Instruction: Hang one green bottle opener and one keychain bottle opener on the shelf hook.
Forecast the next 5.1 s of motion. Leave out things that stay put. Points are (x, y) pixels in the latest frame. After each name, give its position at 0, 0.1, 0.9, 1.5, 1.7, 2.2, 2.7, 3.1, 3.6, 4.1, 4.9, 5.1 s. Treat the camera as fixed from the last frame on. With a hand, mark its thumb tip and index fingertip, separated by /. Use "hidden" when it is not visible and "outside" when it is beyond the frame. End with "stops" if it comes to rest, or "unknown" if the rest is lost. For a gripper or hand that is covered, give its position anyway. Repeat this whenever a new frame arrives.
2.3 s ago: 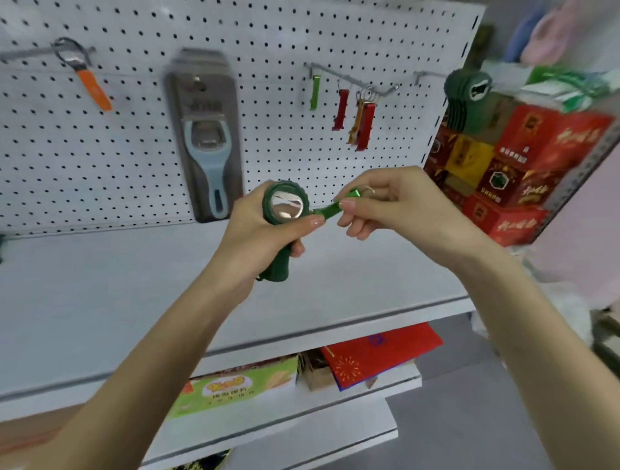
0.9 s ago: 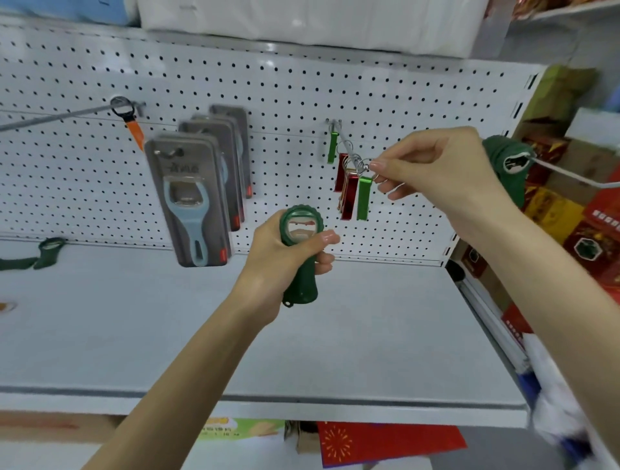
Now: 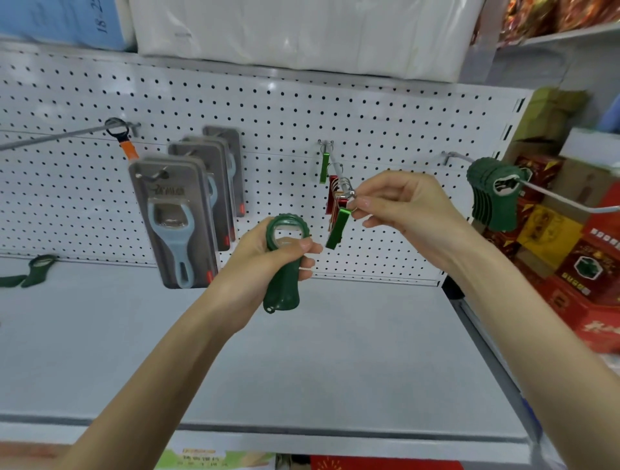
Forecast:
green plastic bottle opener: (285, 263) (285, 261) (297, 273) (357, 296) (390, 308) (459, 314) (593, 281) outside (600, 232) (562, 235) (512, 206) (506, 204)
left hand: (309, 239)/(307, 227) (310, 237)/(308, 225) (280, 225)/(319, 228) (352, 248)/(360, 256) (393, 265)/(391, 265) (465, 303)/(481, 293) (590, 268)/(599, 260) outside (603, 219)/(598, 185) (570, 224)/(570, 195) (521, 193)/(500, 185) (509, 194)/(488, 188)
right hand: (355, 202)/(355, 195) (348, 208)/(351, 193) (355, 232)/(366, 226) (354, 315)/(372, 310) (394, 326)/(394, 321) (472, 342)/(459, 334) (593, 318)/(585, 304) outside/(616, 275) (619, 267)/(606, 257) (580, 271)/(566, 263) (520, 234)/(514, 232) (520, 239)/(508, 239)

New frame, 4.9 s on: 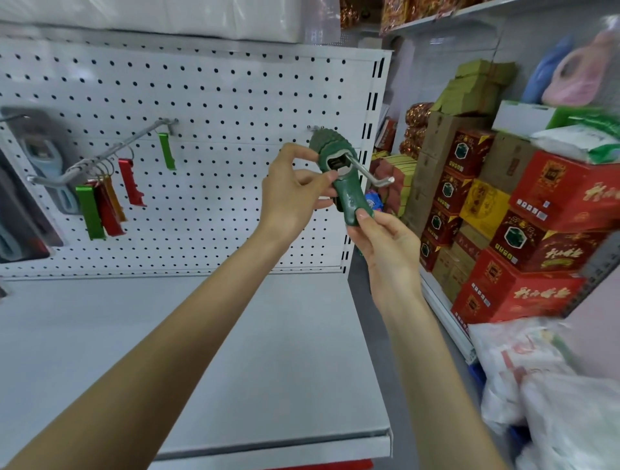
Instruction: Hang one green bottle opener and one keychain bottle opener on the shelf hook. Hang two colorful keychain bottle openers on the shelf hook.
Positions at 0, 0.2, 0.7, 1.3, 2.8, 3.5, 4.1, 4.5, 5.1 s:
left hand: (340, 167)/(320, 159) (334, 169)/(316, 163) (295, 245)/(281, 214) outside outside outside outside outside outside
right hand: (357, 213)/(356, 211) (359, 219)/(354, 220) (327, 265)/(352, 226) outside/(51, 312) outside outside outside outside outside

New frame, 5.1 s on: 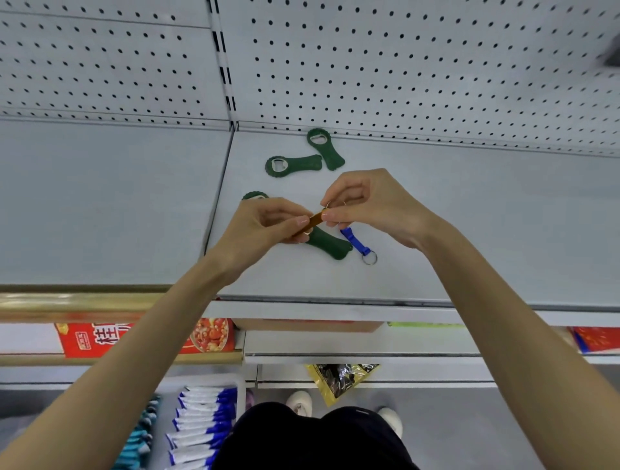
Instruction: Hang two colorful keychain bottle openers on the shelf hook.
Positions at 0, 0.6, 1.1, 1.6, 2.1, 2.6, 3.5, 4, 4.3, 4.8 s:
orange keychain bottle opener: (313, 222) (320, 244) (313, 250) (301, 245) (306, 243) (323, 240) (448, 300) outside outside outside
blue keychain bottle opener: (355, 241) (355, 241) (355, 241) (355, 239) (354, 241) (379, 236) (512, 292) outside outside outside
left hand: (304, 219)/(313, 216) (327, 233)/(335, 223) (320, 233)/(324, 230) (304, 230)/(311, 224) (310, 227)/(316, 220) (330, 223)/(336, 217) (457, 283)/(462, 274) outside outside outside
right hand: (322, 215)/(321, 206) (332, 216)/(330, 208) (341, 213)/(339, 210) (349, 233)/(344, 220) (347, 233)/(348, 224) (379, 228)/(374, 224) (516, 305)/(520, 279) outside outside outside

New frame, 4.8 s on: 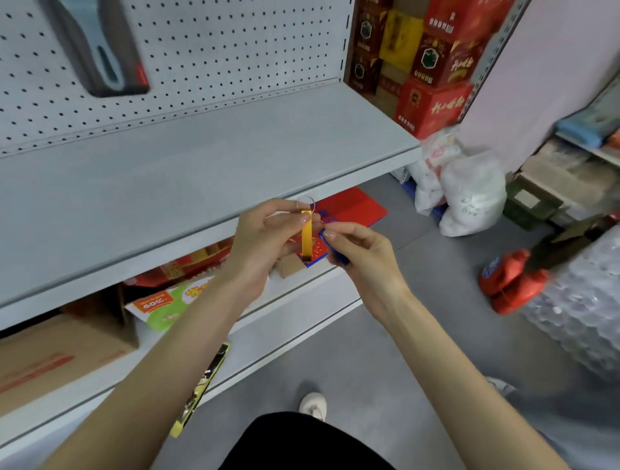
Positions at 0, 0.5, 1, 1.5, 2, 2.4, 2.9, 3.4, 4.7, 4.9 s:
orange keychain bottle opener: (307, 235) (436, 188) (552, 138) (536, 10) outside outside outside outside outside outside
blue keychain bottle opener: (334, 248) (461, 195) (544, 148) (549, 6) outside outside outside outside outside outside
left hand: (304, 218)/(308, 210) (435, 170)/(436, 163) (549, 120)/(548, 113) outside outside outside outside outside outside outside
right hand: (325, 235)/(321, 230) (444, 176)/(447, 175) (543, 122)/(532, 122) outside outside outside outside outside outside outside

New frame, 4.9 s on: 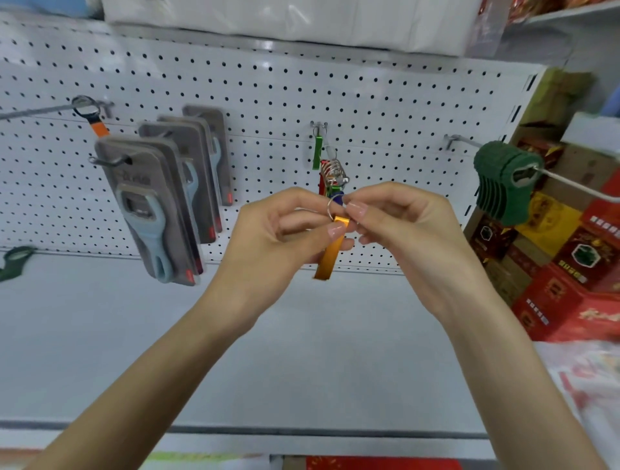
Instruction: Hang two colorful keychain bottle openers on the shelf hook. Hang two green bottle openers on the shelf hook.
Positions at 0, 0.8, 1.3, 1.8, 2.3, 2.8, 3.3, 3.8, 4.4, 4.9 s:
orange keychain bottle opener: (331, 248) (333, 222) stops
left hand: (342, 226)/(344, 214) (332, 217)/(333, 213) (325, 222)/(327, 218) (318, 237)/(306, 223) (229, 343)/(218, 277) outside outside outside outside outside
right hand: (347, 208)/(343, 204) (345, 175)/(345, 168) (349, 186)/(348, 177) (354, 239)/(356, 199) (284, 355)/(311, 273) outside outside outside outside outside

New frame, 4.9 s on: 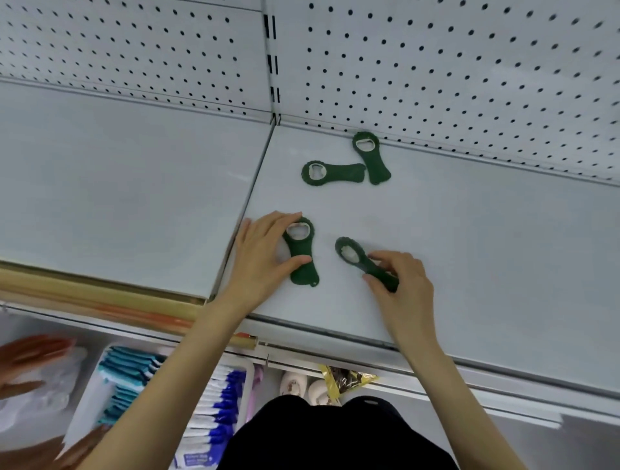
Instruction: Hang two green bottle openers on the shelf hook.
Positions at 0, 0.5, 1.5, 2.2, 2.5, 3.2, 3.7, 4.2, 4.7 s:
green plastic bottle opener: (366, 265) (351, 247) (389, 262) hidden hidden hidden hidden hidden hidden
green plastic bottle opener: (301, 251) (312, 271) (335, 284) outside hidden hidden hidden hidden hidden
left hand: (308, 253)/(298, 211) (321, 276)/(316, 233) (337, 296)/(343, 270) outside unknown
right hand: (366, 276)/(366, 259) (355, 251)/(342, 252) (395, 270)/(378, 265) unknown

